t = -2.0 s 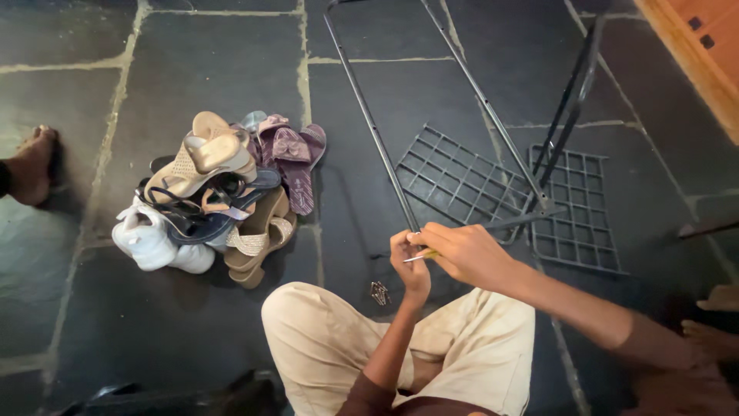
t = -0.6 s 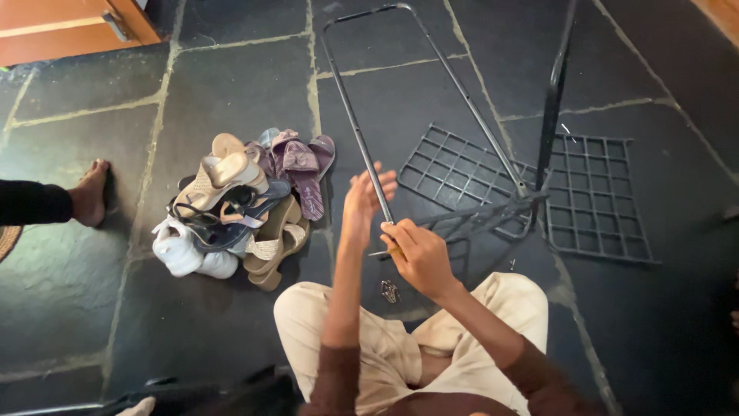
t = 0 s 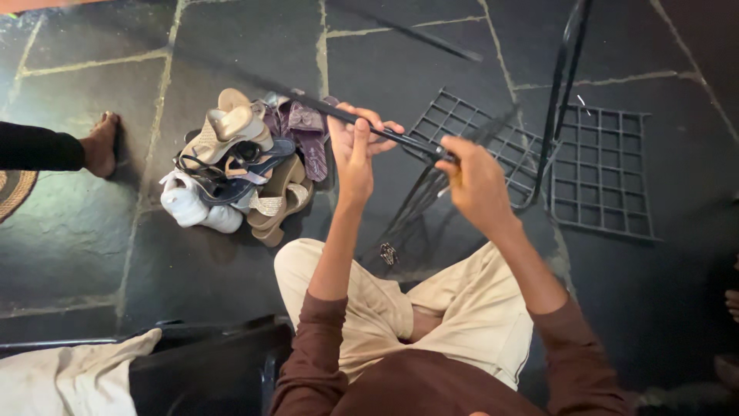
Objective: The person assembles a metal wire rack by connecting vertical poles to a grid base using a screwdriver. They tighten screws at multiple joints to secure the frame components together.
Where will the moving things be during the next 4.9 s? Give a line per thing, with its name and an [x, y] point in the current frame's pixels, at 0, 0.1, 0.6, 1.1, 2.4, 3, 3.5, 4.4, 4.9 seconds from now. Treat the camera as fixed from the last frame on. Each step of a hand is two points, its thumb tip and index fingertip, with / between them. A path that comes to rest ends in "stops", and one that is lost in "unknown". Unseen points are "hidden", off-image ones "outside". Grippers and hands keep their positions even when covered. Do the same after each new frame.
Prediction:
black U-shaped metal tube frame: [303, 99] [250, 113] [254, 214] [283, 213] [319, 253] [341, 320] [350, 299] [370, 303] [372, 303]
black plastic grid shelf: [433, 185] [435, 180] [421, 198] [423, 176] [422, 175] [401, 178] [410, 185] [397, 187] [403, 191]
yellow-handled screwdriver: [453, 181] [454, 185] [461, 199] [473, 199] hidden hidden hidden [508, 214] [520, 213]
left hand: [362, 119]/[355, 109] [364, 125]/[352, 116] [388, 151]/[364, 152] [411, 170]/[392, 166] [455, 210]/[458, 206] [435, 257]/[434, 250] [434, 247]/[440, 236] [455, 234]/[462, 227] [463, 232]/[473, 229]
right hand: [443, 161]/[446, 141] [452, 146]/[453, 126] [444, 180]/[452, 172] [465, 182]/[469, 183] [466, 210]/[466, 213] [432, 241]/[439, 227] [443, 234]/[443, 229] [525, 235]/[517, 215] [543, 229]/[505, 205]

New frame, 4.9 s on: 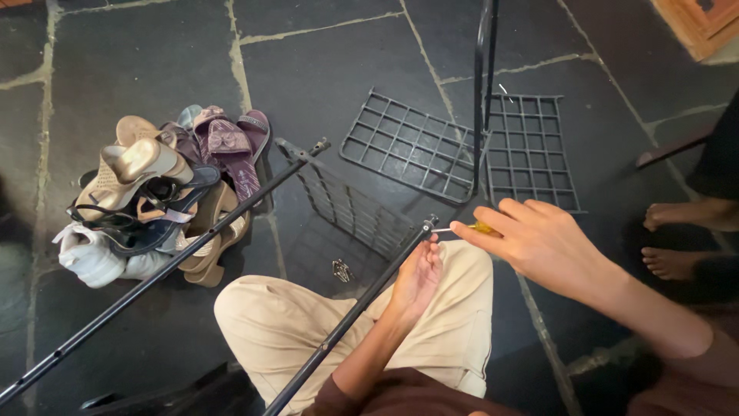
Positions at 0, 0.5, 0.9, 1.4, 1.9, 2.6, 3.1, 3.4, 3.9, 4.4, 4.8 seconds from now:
black U-shaped metal tube frame: [337, 333] [339, 333] [342, 333] [345, 332] [343, 332] [341, 330] [339, 327] [333, 328] [325, 327] [314, 334] [317, 337]
yellow-handled screwdriver: [473, 229] [441, 225] hidden hidden hidden hidden hidden hidden hidden [448, 220] [481, 250]
right hand: [497, 243]/[458, 224] [475, 239]/[444, 217] [467, 232]/[457, 224] [464, 226]/[464, 222] [447, 233]/[458, 225] [444, 224]/[451, 209] [458, 221]/[467, 213] [447, 218]/[454, 209] [447, 220]/[451, 209] [474, 219]/[468, 213] [460, 241]/[460, 235]

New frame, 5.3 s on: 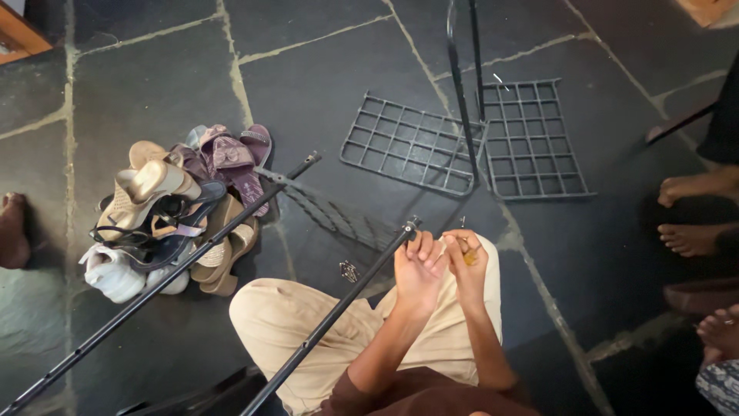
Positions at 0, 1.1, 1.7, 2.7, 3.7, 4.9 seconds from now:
black plastic grid shelf: [335, 216] [326, 209] stops
yellow-handled screwdriver: [469, 255] [438, 263] [433, 276] [435, 259] [424, 259] [478, 211]
left hand: [410, 233]/[412, 253] [402, 251]/[403, 232] [401, 246]/[401, 222] [402, 245]/[402, 221] [402, 249]/[402, 225] [408, 253]/[400, 231]
right hand: [449, 239]/[447, 238] [416, 241]/[416, 231] [412, 252]/[412, 241] [413, 240]/[408, 232] [410, 242]/[413, 230] [467, 212]/[474, 209]

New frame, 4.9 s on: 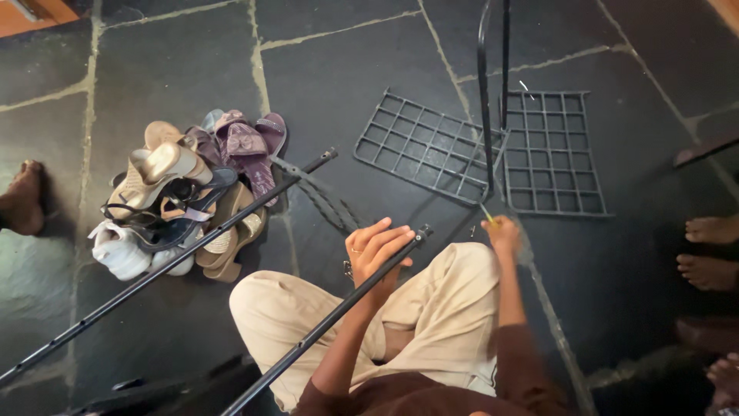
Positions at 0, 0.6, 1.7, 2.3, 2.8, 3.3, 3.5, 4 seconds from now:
black U-shaped metal tube frame: [316, 332] [303, 337] [290, 323] [287, 319] [295, 314] [304, 311] [331, 325] [320, 326]
black plastic grid shelf: [331, 205] [325, 206] [326, 200] [329, 198] [336, 192] [342, 189] [338, 189] [331, 198]
yellow-handled screwdriver: [490, 217] [436, 253] [456, 265] [440, 269] [438, 269] [453, 250] [448, 251] [440, 254]
left hand: [415, 257]/[409, 234] [410, 255]/[396, 251] [407, 250]/[398, 234] [402, 236]/[399, 235] [410, 234]/[405, 234] [418, 230]/[413, 229] [419, 235]/[412, 232] [409, 243]/[401, 237]
right hand: [478, 218]/[486, 214] [423, 245]/[415, 235] [435, 243]/[436, 237] [435, 253]/[413, 235] [436, 250]/[420, 236] [424, 231]/[426, 229] [422, 232]/[422, 232] [414, 235]/[417, 229]

